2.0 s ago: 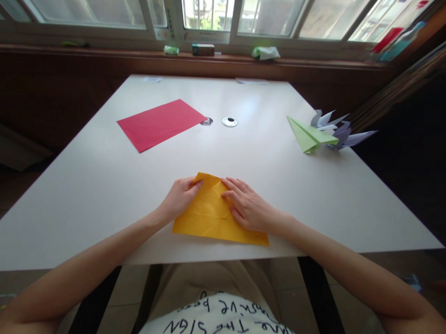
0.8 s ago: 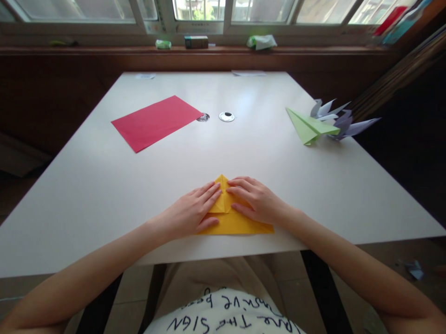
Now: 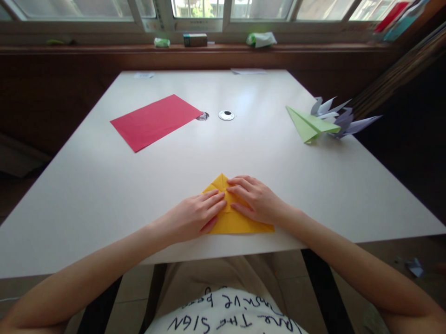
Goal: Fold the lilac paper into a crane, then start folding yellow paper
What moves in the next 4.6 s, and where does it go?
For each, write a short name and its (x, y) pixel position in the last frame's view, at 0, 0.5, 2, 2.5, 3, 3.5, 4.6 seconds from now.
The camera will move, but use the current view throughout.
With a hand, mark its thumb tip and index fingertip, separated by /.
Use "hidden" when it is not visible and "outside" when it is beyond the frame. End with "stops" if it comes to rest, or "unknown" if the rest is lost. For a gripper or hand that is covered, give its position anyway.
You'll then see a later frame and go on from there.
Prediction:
yellow origami paper: (225, 211) (225, 212) (220, 209) (220, 210) (222, 210) (226, 207) (218, 188)
left hand: (219, 217)/(226, 204) (217, 216)/(226, 206) (209, 211)/(218, 188) (195, 217)/(199, 219) (181, 227)/(186, 223) (221, 238)/(228, 203) (211, 211)/(214, 202)
right hand: (233, 203)/(227, 194) (233, 203)/(218, 191) (228, 199)/(219, 187) (228, 200)/(220, 187) (228, 200)/(220, 187) (229, 196)/(223, 187) (239, 198)/(231, 201)

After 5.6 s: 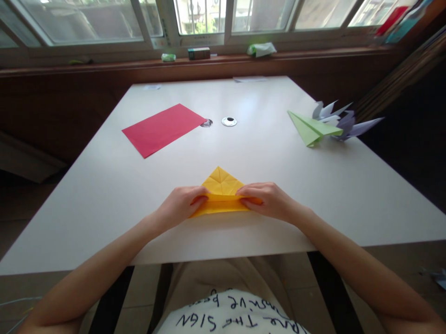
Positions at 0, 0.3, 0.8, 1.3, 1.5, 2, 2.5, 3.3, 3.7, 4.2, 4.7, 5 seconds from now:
left hand: (205, 198)/(210, 199) (205, 195)/(206, 194) (205, 190)/(202, 191) (206, 190)/(202, 191) (205, 189)/(206, 186) (211, 194)/(226, 190) (216, 200)/(226, 190) (216, 200)/(226, 193) (215, 203)/(227, 196) (219, 207)/(227, 200) (218, 219)/(225, 196) (208, 221)/(210, 196)

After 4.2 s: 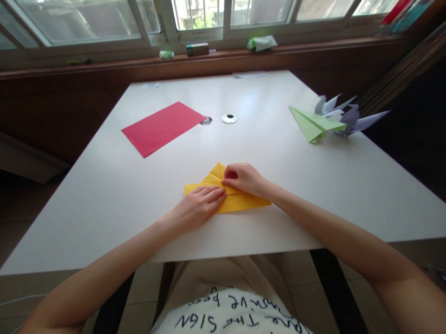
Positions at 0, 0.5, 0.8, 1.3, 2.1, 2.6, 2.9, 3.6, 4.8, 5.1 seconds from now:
yellow origami paper: (227, 192) (225, 191) (225, 192) (223, 193) (221, 187) (223, 202) (220, 205) (204, 164) (217, 170) (217, 170)
left hand: (219, 206)/(228, 198) (219, 218)/(226, 195) (208, 220)/(210, 195) (192, 222)/(192, 198) (211, 189)/(208, 166) (214, 201)/(212, 178) (216, 201)/(214, 168) (198, 169)/(195, 161) (210, 188)/(213, 173) (204, 185)/(213, 180)
right hand: (225, 180)/(227, 181) (229, 230)/(226, 195) (249, 225)/(247, 190) (260, 220)/(260, 190) (233, 189)/(232, 171) (233, 195)/(227, 176) (229, 201)/(219, 176) (228, 173)/(226, 160) (237, 179)/(229, 177) (235, 179)/(231, 184)

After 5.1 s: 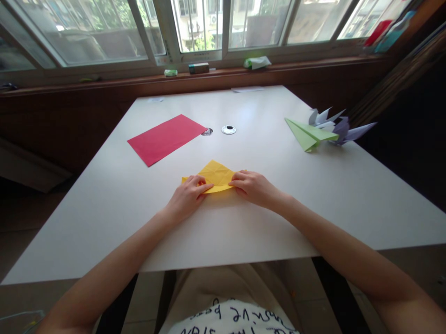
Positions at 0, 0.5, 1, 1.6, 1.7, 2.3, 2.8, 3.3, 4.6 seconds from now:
yellow origami paper: (218, 178) (223, 185) (223, 184) (221, 183) (220, 182) (221, 177) (221, 175) (225, 200) (228, 203)
left hand: (206, 192)/(214, 188) (207, 189)/(203, 190) (206, 187)/(202, 188) (207, 192)/(217, 194) (209, 194)/(217, 195) (214, 199)/(218, 188) (191, 187)/(194, 182) (220, 214)/(222, 197) (219, 208)/(223, 207)
right hand: (236, 187)/(231, 191) (241, 189)/(244, 188) (240, 186)/(244, 186) (231, 191)/(228, 195) (230, 192)/(226, 197) (231, 190)/(224, 193) (232, 188)/(224, 191) (238, 211)/(231, 212) (240, 206)/(237, 205)

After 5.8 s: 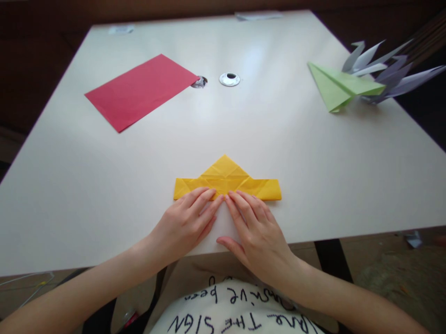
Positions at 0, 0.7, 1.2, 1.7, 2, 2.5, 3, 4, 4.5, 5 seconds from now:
yellow origami paper: (226, 181) (226, 181) (226, 182) (226, 182) (226, 182) (222, 186) (226, 183) (249, 212) (209, 149) (224, 116)
left hand: (215, 215)/(224, 197) (211, 218)/(219, 199) (181, 222)/(185, 198) (180, 222)/(183, 199) (177, 221)/(180, 197) (210, 212)/(216, 185) (220, 200)/(223, 183) (212, 203)/(226, 210) (202, 164)/(206, 159) (215, 147)/(197, 107)
right hand: (218, 237)/(227, 199) (257, 244)/(263, 202) (266, 242)/(272, 201) (289, 223)/(291, 193) (273, 222)/(268, 199) (264, 232)/(262, 199) (290, 214)/(282, 197) (319, 179)/(313, 187) (220, 150)/(236, 138) (229, 142)/(222, 115)

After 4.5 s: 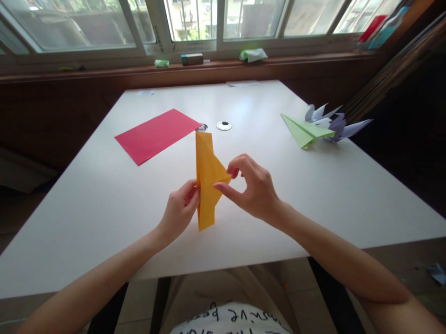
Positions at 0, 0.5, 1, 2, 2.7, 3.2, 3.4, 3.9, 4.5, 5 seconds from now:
yellow origami paper: (209, 180) (218, 160) (221, 218) (224, 217) (225, 203) (215, 188) (214, 189) (218, 169) (208, 173) (208, 179)
left hand: (204, 190)/(207, 187) (213, 179)/(202, 156) (216, 201)/(198, 180) (203, 206)/(202, 186) (212, 180)/(220, 181) (202, 173)/(204, 173) (202, 173)/(202, 179) (207, 176)/(209, 174) (225, 192)/(215, 179) (230, 197)/(234, 187)
right hand: (216, 181)/(226, 173) (222, 175)/(217, 160) (222, 195)/(218, 175) (242, 203)/(235, 189) (236, 185)/(221, 180) (242, 168)/(234, 158) (235, 170)/(229, 164) (244, 158)/(240, 161) (236, 170)/(235, 166) (235, 174)/(233, 171)

